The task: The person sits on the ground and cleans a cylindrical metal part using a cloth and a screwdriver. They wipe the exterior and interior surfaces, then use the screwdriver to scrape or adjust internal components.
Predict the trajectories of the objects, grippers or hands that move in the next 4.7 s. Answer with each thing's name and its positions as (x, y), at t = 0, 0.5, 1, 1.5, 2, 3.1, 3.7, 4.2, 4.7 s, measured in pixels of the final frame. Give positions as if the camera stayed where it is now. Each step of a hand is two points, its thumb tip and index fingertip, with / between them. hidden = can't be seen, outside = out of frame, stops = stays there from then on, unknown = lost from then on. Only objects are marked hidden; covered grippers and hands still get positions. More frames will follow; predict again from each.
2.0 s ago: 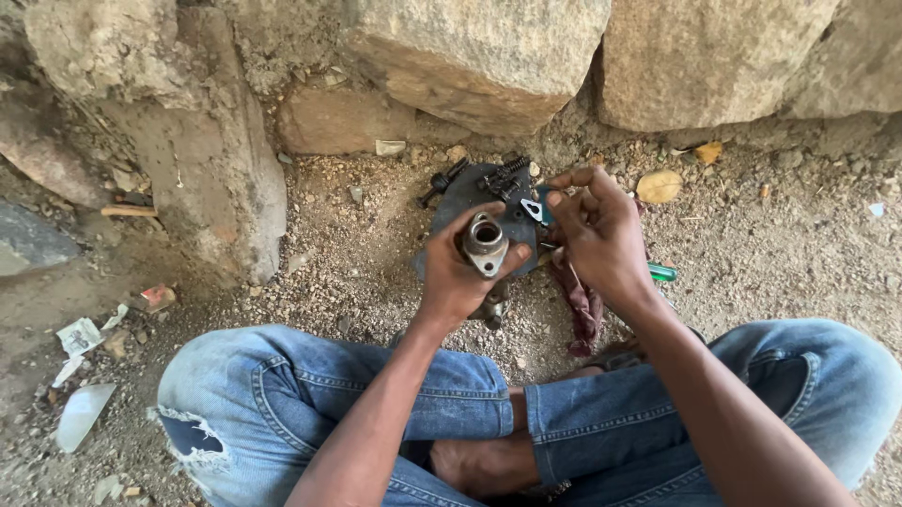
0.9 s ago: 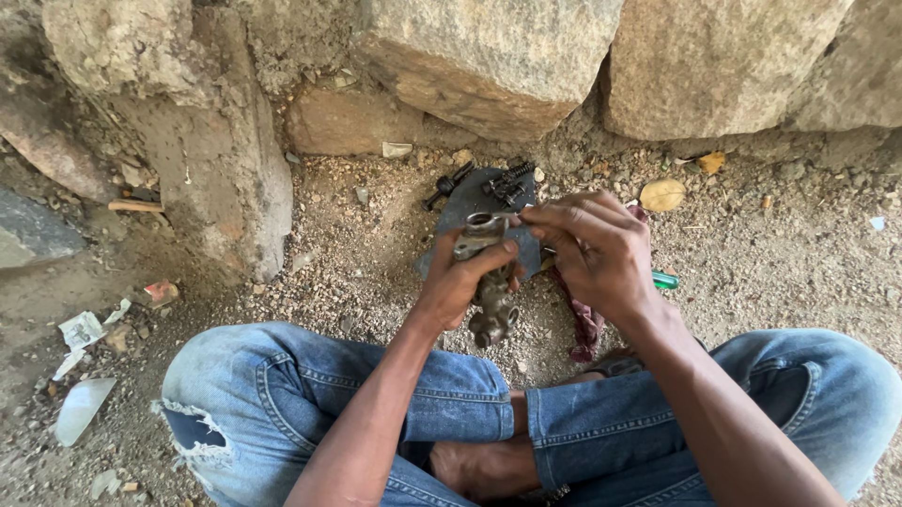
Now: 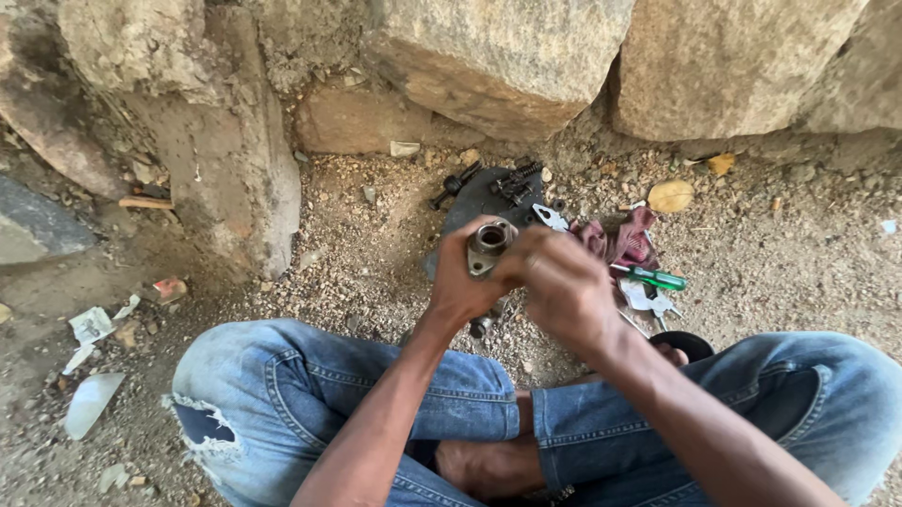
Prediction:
cylindrical metal part with flange: (489, 251) (486, 249) (480, 251) (476, 245) (477, 243) (481, 282) (479, 288) (480, 283) (487, 265)
left hand: (521, 271)/(516, 244) (518, 253)/(504, 239) (511, 251)/(493, 235) (502, 244)/(478, 228) (519, 242)/(492, 235) (510, 300)/(510, 276) (509, 302)/(510, 275) (510, 267)/(509, 258) (511, 271)/(505, 248)
right hand: (536, 258)/(509, 259) (535, 260)/(506, 256) (541, 260)/(507, 264) (523, 275)/(493, 267) (534, 262)/(501, 264) (546, 260)/(511, 266) (525, 274)/(514, 263) (530, 237)/(514, 228) (553, 238)/(526, 225)

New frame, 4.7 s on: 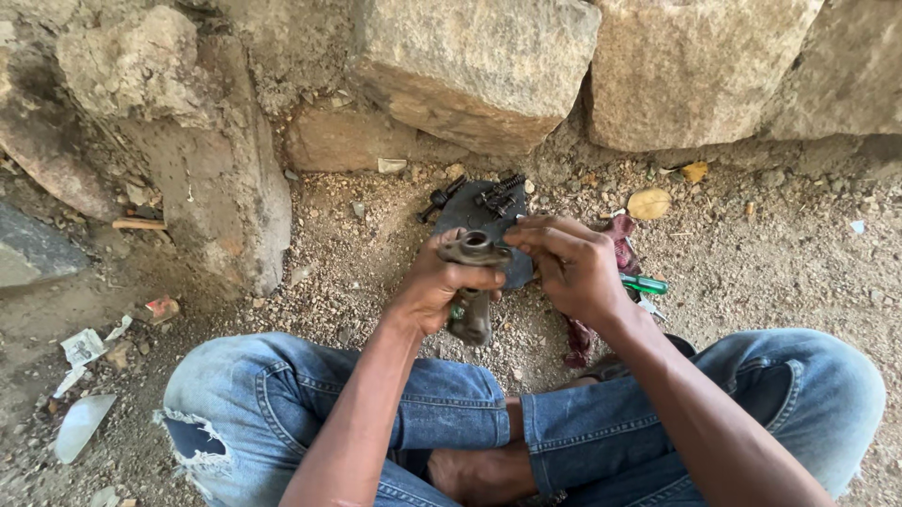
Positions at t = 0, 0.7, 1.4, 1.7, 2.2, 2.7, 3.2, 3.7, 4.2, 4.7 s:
cylindrical metal part with flange: (475, 275) (468, 251) (464, 250) (464, 254) (470, 253) (471, 252) (464, 249) (466, 246) (468, 249) (465, 254)
small teal abrasive piece: hidden (498, 244) (500, 234) hidden hidden hidden (488, 263) (504, 236) (531, 219) (486, 264)
left hand: (498, 280)/(491, 257) (487, 258)/(460, 247) (487, 254)/(452, 245) (485, 254)/(454, 247) (496, 258)/(466, 248) (506, 259)/(471, 246) (493, 251)/(465, 243) (499, 252)/(466, 242) (497, 258)/(466, 242) (503, 269)/(468, 247)
right hand: (538, 247)/(510, 234) (532, 274)/(493, 261) (518, 261)/(494, 249) (529, 265)/(496, 257) (540, 253)/(502, 252) (535, 256)/(501, 268) (537, 257)/(498, 267) (536, 252)/(501, 265) (564, 230)/(530, 235) (535, 255)/(499, 267)

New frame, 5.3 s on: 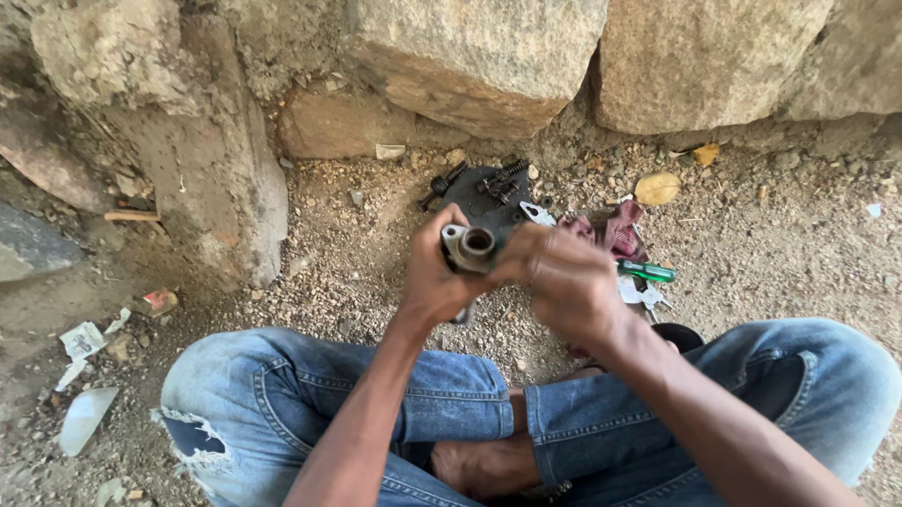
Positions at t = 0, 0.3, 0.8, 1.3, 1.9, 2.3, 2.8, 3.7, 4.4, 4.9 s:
cylindrical metal part with flange: (471, 249) (473, 254) (479, 226) (483, 240) (495, 241) (487, 242) (476, 242) (480, 236) stops
small teal abrasive piece: (531, 205) (551, 182) (532, 204) (513, 221) (512, 222) (527, 219) (546, 214) (536, 238) stops
maroon cloth rag: (613, 234) (613, 234) (613, 234) (613, 234) (613, 234) (613, 234) (613, 234) (579, 282) (617, 182) (635, 184)
green-handled screwdriver: (624, 266) (624, 266) (624, 266) (624, 266) (624, 266) (624, 266) (624, 266) (624, 266) (624, 266) (587, 256)
left hand: (506, 274)/(481, 241) (499, 280)/(484, 247) (501, 246)/(479, 180) (488, 260)/(485, 203) (498, 258)/(485, 205) (499, 255)/(484, 209) (485, 264)/(483, 211) (490, 249)/(477, 203) stops
right hand: (547, 238)/(513, 247) (572, 206)/(551, 196) (542, 218)/(547, 183) (513, 227)/(517, 238) (522, 225)/(524, 241) (524, 221)/(524, 240) (542, 192)/(544, 199) (560, 268)/(595, 235) (619, 202)/(606, 198) (550, 237)/(599, 267)

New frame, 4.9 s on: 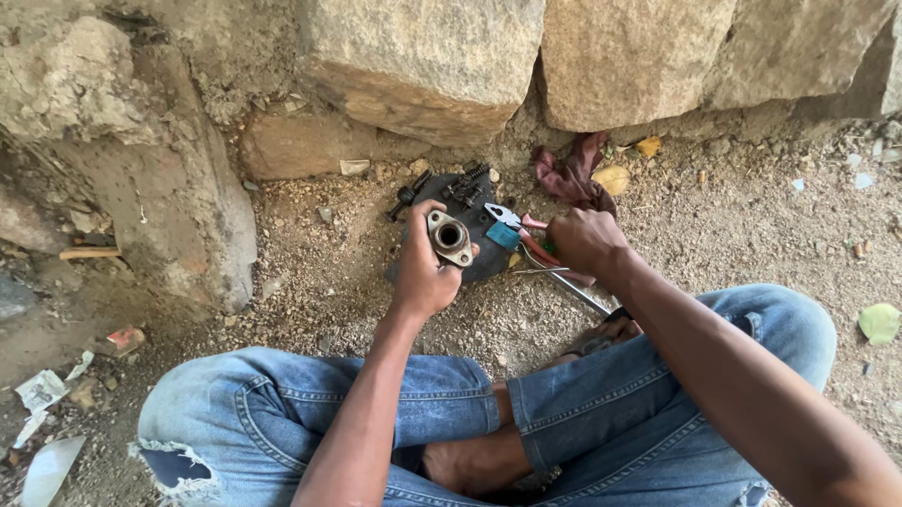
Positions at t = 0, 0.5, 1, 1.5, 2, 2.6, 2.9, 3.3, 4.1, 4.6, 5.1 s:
cylindrical metal part with flange: (450, 238) (455, 248) (452, 253) (459, 255) stops
green-handled screwdriver: (552, 245) (525, 184) (501, 166) (486, 178) (500, 167) (530, 144) (529, 143) (512, 185) (496, 181) (504, 184) (515, 204)
left hand: (463, 251)/(445, 206) (456, 280)/(462, 214) (472, 281)/(469, 236) (471, 282)/(478, 239) (471, 289)/(484, 230) (473, 289)/(481, 250) stops
right hand: (517, 236)/(566, 259) (526, 181)/(511, 169) (496, 170)/(488, 173) (491, 191)/(484, 191) (495, 169)/(491, 174) (513, 173)/(503, 178) (525, 156)/(519, 157) (528, 163)/(520, 164) (503, 133)/(517, 157) (507, 157)/(532, 173) (523, 161)/(544, 178)

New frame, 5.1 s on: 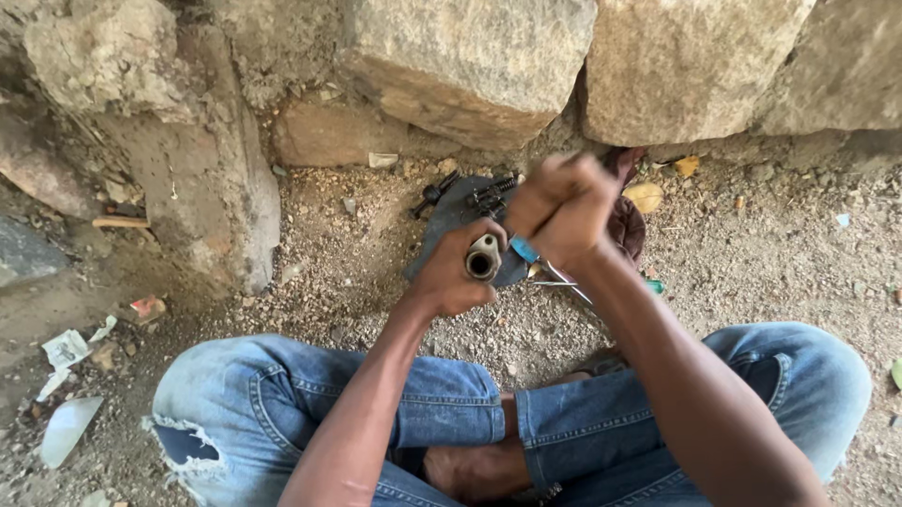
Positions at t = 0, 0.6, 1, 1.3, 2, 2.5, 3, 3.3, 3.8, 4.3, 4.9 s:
green-handled screwdriver: (543, 223) (535, 210) (526, 206) (518, 203) (517, 198) hidden hidden hidden (519, 233) (539, 220) (514, 244)
left hand: (489, 293)/(501, 252) (489, 287)/(497, 252) (491, 289)/(500, 249) (492, 286)/(500, 251) (494, 289)/(499, 253) (491, 292)/(499, 252) (491, 288)/(498, 250) (491, 289)/(497, 252) (495, 278)/(489, 243) (494, 277)/(490, 245) (500, 270)/(488, 239)
right hand: (554, 173)/(574, 192) (536, 173)/(519, 161) (525, 152)/(523, 177) (538, 139)/(530, 170) (545, 128)/(540, 161) (533, 165)/(524, 187) (532, 175)/(538, 200) (548, 169)/(551, 196) (561, 179)/(559, 202) (584, 169)/(574, 194) (562, 179)/(555, 199)

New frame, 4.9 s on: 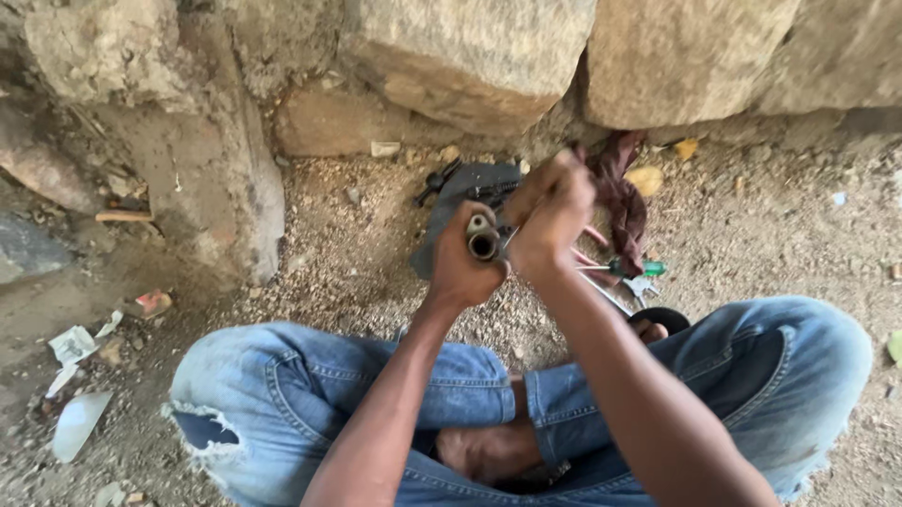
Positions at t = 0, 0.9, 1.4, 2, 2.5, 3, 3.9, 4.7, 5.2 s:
cylindrical metal part with flange: (482, 241) (479, 244) (484, 242) (480, 239) (483, 240) (483, 238) (501, 277) (496, 285) (503, 283)
green-handled screwdriver: (519, 228) (530, 215) (536, 208) (516, 230) (528, 212) (514, 234) (544, 231) (525, 243) (528, 242)
left hand: (504, 256)/(492, 225) (498, 251)/(491, 224) (500, 261)/(492, 227) (500, 256)/(492, 224) (499, 258)/(492, 226) (505, 254)/(493, 221) (495, 233)/(517, 251) (499, 245)/(511, 255) (494, 239)/(509, 252)
right hand: (565, 162)/(558, 182) (551, 157)/(548, 190) (583, 153)/(573, 180) (558, 164)/(557, 191) (571, 156)/(560, 183) (553, 157)/(554, 190) (583, 156)/(576, 180) (574, 168)/(579, 195) (574, 163)/(589, 191)

